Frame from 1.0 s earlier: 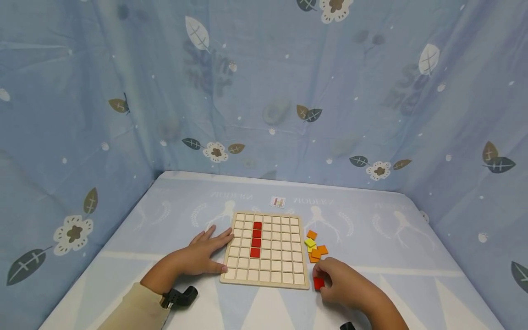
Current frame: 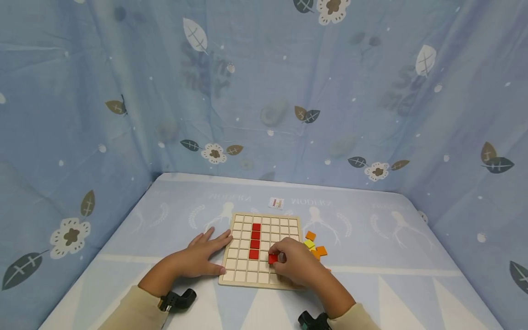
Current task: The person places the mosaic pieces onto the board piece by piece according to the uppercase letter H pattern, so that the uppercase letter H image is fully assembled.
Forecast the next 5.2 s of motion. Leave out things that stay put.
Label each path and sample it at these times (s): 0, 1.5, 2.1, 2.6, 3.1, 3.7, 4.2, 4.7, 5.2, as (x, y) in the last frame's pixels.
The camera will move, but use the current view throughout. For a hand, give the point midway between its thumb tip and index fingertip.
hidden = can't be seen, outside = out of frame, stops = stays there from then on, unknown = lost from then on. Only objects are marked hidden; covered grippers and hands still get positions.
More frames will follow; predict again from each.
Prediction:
red square tile: (272, 259) (252, 264) stops
yellow square tile: (309, 244) (309, 244) (309, 244) (308, 243) (308, 241) (308, 242) (307, 240) (285, 237) (266, 238)
right hand: (269, 262) (248, 268) (263, 251) (299, 237) (307, 242) (306, 243) (305, 242) (282, 239) (262, 240)

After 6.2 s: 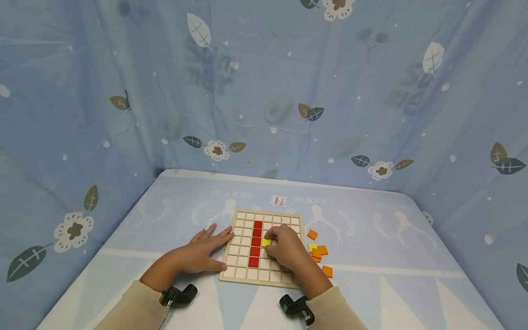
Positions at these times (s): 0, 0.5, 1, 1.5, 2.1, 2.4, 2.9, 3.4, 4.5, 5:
yellow square tile: (312, 247) (312, 247) (312, 247) (312, 247) (313, 249) (313, 248) (312, 249) (310, 247) (279, 242) (276, 243)
right hand: (263, 245) (269, 239) (291, 241) (304, 249) (309, 253) (309, 252) (307, 251) (305, 250) (273, 242) (270, 245)

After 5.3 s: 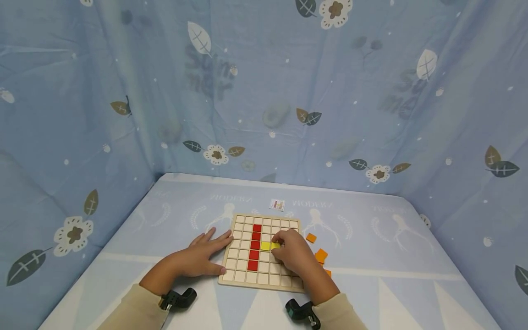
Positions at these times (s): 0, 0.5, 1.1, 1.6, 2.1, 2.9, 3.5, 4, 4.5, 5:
orange square tile: (311, 237) (311, 237) (311, 237) (311, 237) (311, 237) (311, 237) (310, 236) (294, 230) (285, 231) (285, 231)
right hand: (269, 248) (269, 249) (273, 245) (286, 236) (309, 234) (309, 239) (307, 237) (290, 231) (281, 230) (281, 231)

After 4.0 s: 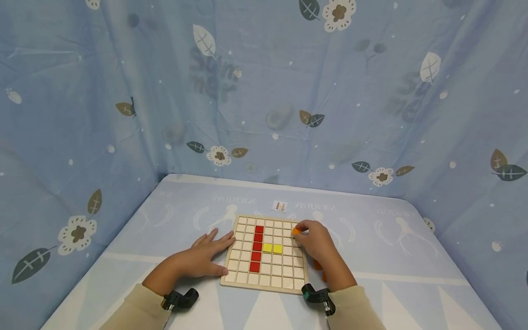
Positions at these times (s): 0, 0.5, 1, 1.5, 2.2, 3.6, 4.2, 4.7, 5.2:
right hand: (292, 232) (284, 232) (283, 232) (283, 232) (295, 235) (322, 254) (319, 261) stops

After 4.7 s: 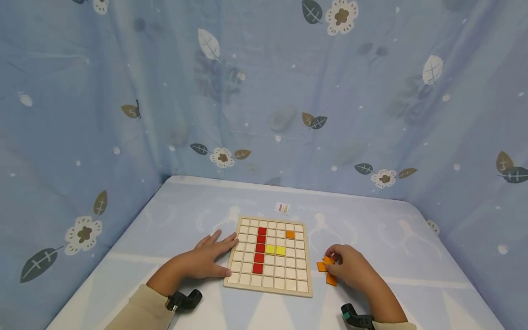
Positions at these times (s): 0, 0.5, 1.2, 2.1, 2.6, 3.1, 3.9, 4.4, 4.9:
orange square tile: (328, 260) (326, 258) (298, 243) (290, 243) stops
right hand: (322, 264) (322, 260) (293, 244) (285, 244) (287, 244) (287, 244) (310, 248) (320, 264) (321, 264)

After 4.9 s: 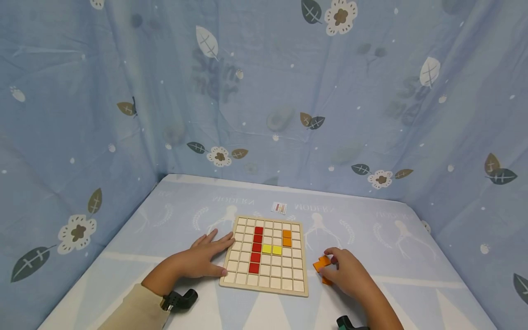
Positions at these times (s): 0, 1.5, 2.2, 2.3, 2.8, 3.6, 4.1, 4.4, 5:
orange square tile: (324, 261) (327, 261) (308, 250) (303, 250) (286, 250) stops
right hand: (318, 264) (326, 264) (305, 252) (301, 253) (285, 253) (286, 253) (286, 254) (291, 253) (314, 261)

